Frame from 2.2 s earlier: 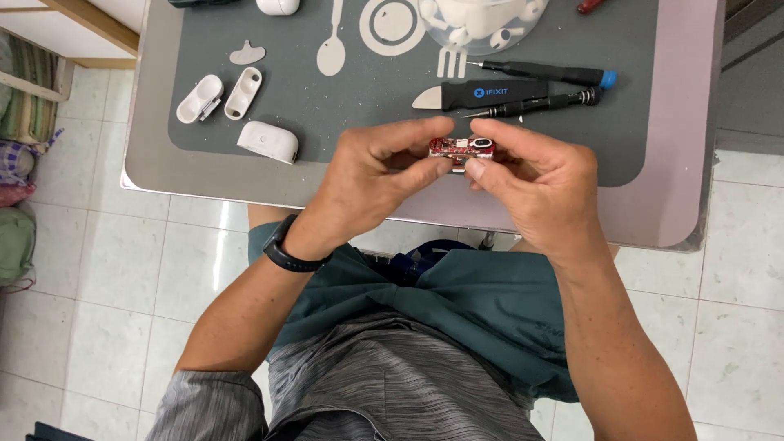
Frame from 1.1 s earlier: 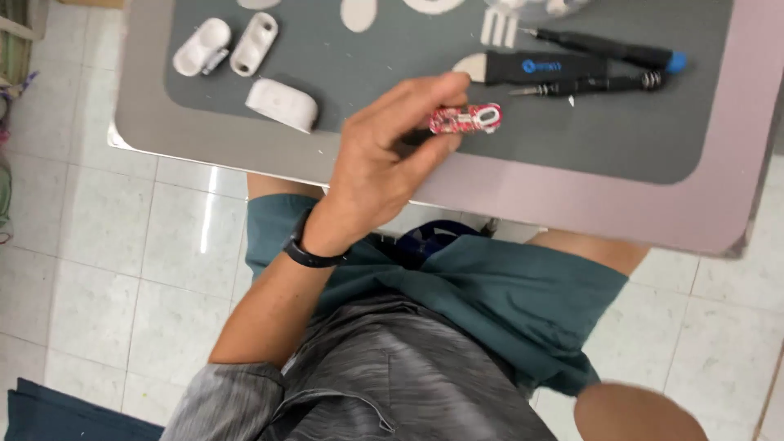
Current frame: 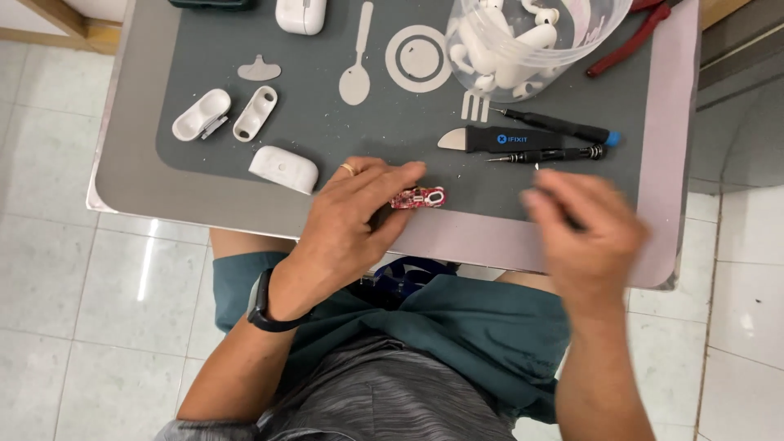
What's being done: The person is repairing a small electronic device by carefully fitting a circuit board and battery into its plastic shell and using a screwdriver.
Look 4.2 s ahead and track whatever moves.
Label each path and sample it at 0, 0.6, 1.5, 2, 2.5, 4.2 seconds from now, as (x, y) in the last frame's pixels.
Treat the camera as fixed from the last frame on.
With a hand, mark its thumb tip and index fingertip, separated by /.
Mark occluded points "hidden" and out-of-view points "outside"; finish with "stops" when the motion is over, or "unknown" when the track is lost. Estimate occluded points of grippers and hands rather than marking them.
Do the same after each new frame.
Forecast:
red circuit board and battery assembly in white frame: (418, 197) (416, 202) (404, 176) (403, 172) (380, 161) (409, 186)
black precision screwdriver with silver rings: (551, 154) (537, 162) (620, 172) (611, 174) (608, 166) (647, 190)
clear plastic tub of earbuds: (529, 40) (529, 40) (529, 40) (529, 40) (529, 40) (582, 23)
left hand: (408, 201)/(419, 168) (410, 208)/(421, 178) (390, 181)/(408, 162) (396, 182)/(409, 156) (382, 174)/(379, 147) (526, 32)/(526, 32)
right hand: (533, 189)/(540, 177) (549, 171)/(547, 155) (598, 168)/(606, 165) (584, 165)/(598, 136) (588, 152)/(626, 138) (662, 181)/(714, 161)

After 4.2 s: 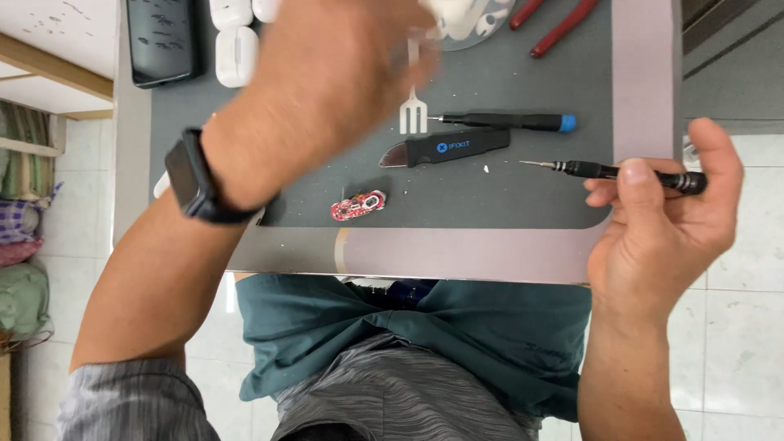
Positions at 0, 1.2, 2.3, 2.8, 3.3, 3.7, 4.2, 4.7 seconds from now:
red circuit board and battery assembly in white frame: (358, 205) (358, 205) (321, 180) (288, 180) (355, 196) (357, 193) (354, 194) (349, 192)
black precision screwdriver with silver rings: (619, 173) (601, 174) (534, 181) (622, 149) (420, 63) (393, 52) (391, 42) (383, 49)
clear plastic tub of earbuds: (472, 17) (460, 41) hidden (446, 28) stops
left hand: (420, 39)/(420, 39) (422, 66)/(442, 43) (307, 198)/(287, 161) (267, 194)/(253, 163) (347, 203)/(338, 184) (342, 204)/(337, 185) (338, 204)/(333, 184) (333, 205)/(331, 185)
right hand: (630, 161)/(696, 127) (641, 172)/(630, 174) (553, 170)/(589, 135) (651, 146)/(636, 150) (423, 43)/outside (394, 31)/outside (394, 27)/outside (384, 34)/(386, 4)

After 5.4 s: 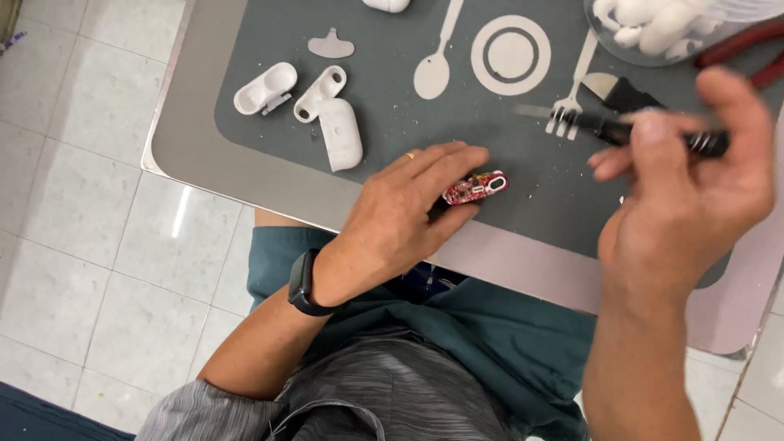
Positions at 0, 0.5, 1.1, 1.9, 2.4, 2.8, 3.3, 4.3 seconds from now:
red circuit board and battery assembly in white frame: (475, 187) (478, 189) (478, 187) (479, 188) (475, 189) (445, 187) (478, 190) hidden
black precision screwdriver with silver rings: (627, 130) (571, 213) (563, 213) (557, 219) (541, 214) hidden hidden hidden
left hand: (474, 204)/(483, 154) (454, 214)/(459, 173) (457, 209)/(459, 175) (456, 205)/(459, 175) (454, 199)/(464, 172) (443, 194)/(448, 198) (452, 199)/(462, 174) (447, 200)/(445, 208)
right hand: (649, 118)/(703, 79) (592, 204)/(652, 168) (572, 206)/(635, 172) (566, 211)/(625, 181) (544, 197)/(571, 170) (459, 168)/(487, 209) (432, 161)/(481, 187) (430, 173)/(475, 188)

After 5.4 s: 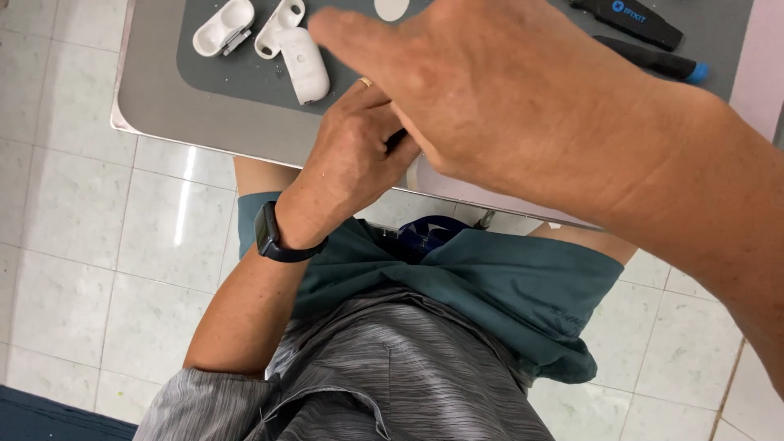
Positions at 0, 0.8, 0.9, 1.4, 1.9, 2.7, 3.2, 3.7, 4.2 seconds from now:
red circuit board and battery assembly in white frame: hidden hidden hidden (452, 94) (456, 93) (584, 49) (550, 71) (534, 77) (539, 95)
black precision screwdriver with silver rings: hidden hidden hidden (572, 140) (531, 167) (642, 162) (619, 174) (575, 188) (566, 186)
left hand: (414, 118)/(406, 144) (445, 118)/(416, 140) (440, 120)/(433, 125) (429, 110)/(435, 76) (427, 90)/(443, 78) (370, 57)/(375, 37) (521, 93)/(537, 17) (504, 60)/(513, 32) (507, 61)/(523, 75)
right hand: (444, 88)/(355, 38) (444, 55)/(418, 63) (437, 53)/(388, 36) (533, 76)/(523, 42) (482, 95)/(468, 100) (611, 73)/(579, 81) (585, 77)/(557, 104) (542, 120)/(572, 58) (539, 121)/(549, 94)

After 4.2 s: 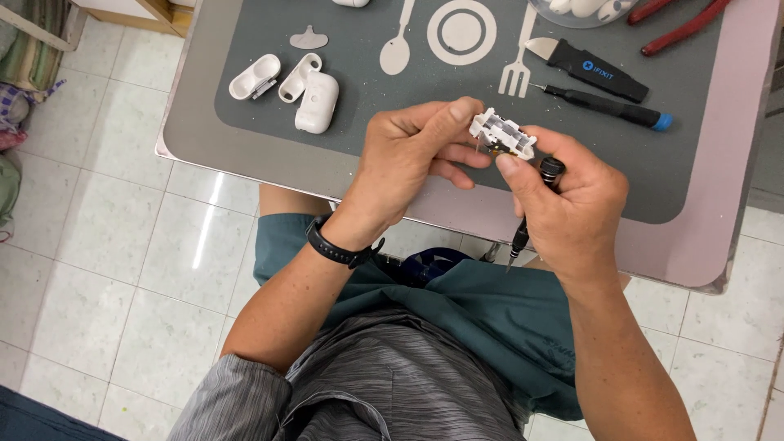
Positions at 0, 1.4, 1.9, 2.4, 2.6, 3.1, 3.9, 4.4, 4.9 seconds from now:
red circuit board and battery assembly in white frame: (502, 135) (506, 152) (504, 151) (500, 157) (498, 159) (494, 160) (483, 156) (472, 155) (471, 155)
black precision screwdriver with silver rings: (530, 214) (531, 229) (538, 236) (527, 234) (526, 233) (524, 235) (515, 236) (504, 229) (503, 232)
left hand: (468, 106)/(489, 118) (503, 172)/(500, 120) (481, 160)/(487, 126) (482, 162)/(484, 135) (479, 164)/(483, 139) (473, 169)/(484, 128) (462, 156)/(475, 126) (461, 156)/(467, 124) (457, 160)/(460, 130)
right hand: (506, 157)/(514, 134) (509, 174)/(517, 143) (519, 166)/(508, 150) (505, 182)/(516, 148) (505, 179)/(519, 147) (503, 181)/(518, 150) (486, 183)/(508, 142) (477, 177)/(498, 146) (478, 179)/(492, 143)

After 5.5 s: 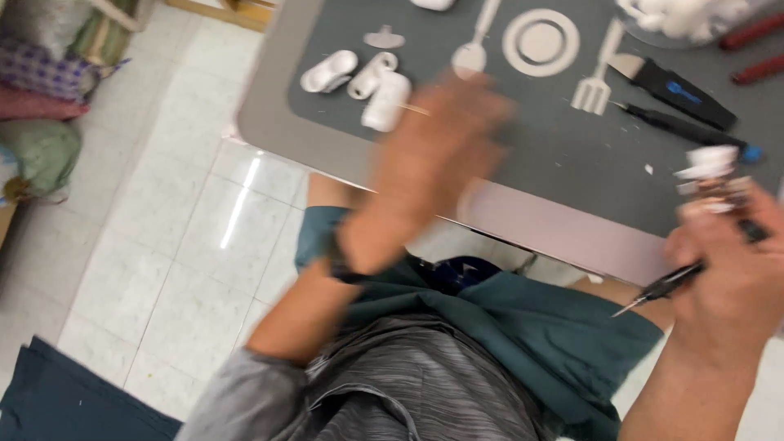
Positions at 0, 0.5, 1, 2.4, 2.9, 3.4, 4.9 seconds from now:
red circuit board and battery assembly in white frame: (712, 179) hidden hidden hidden hidden hidden (536, 136)
black precision screwdriver with silver rings: (680, 277) hidden hidden outside hidden hidden (570, 216)
white earbud case outer shell: (386, 102) (365, 74) (406, 87) (418, 92) stops
white earbud case insert with two holes: (372, 75) (372, 75) (372, 75) (372, 75) (372, 75) (340, 86) (369, 109)
left hand: (474, 136)/(488, 90) (372, 96)/(369, 49) (401, 94)/(406, 45) unknown

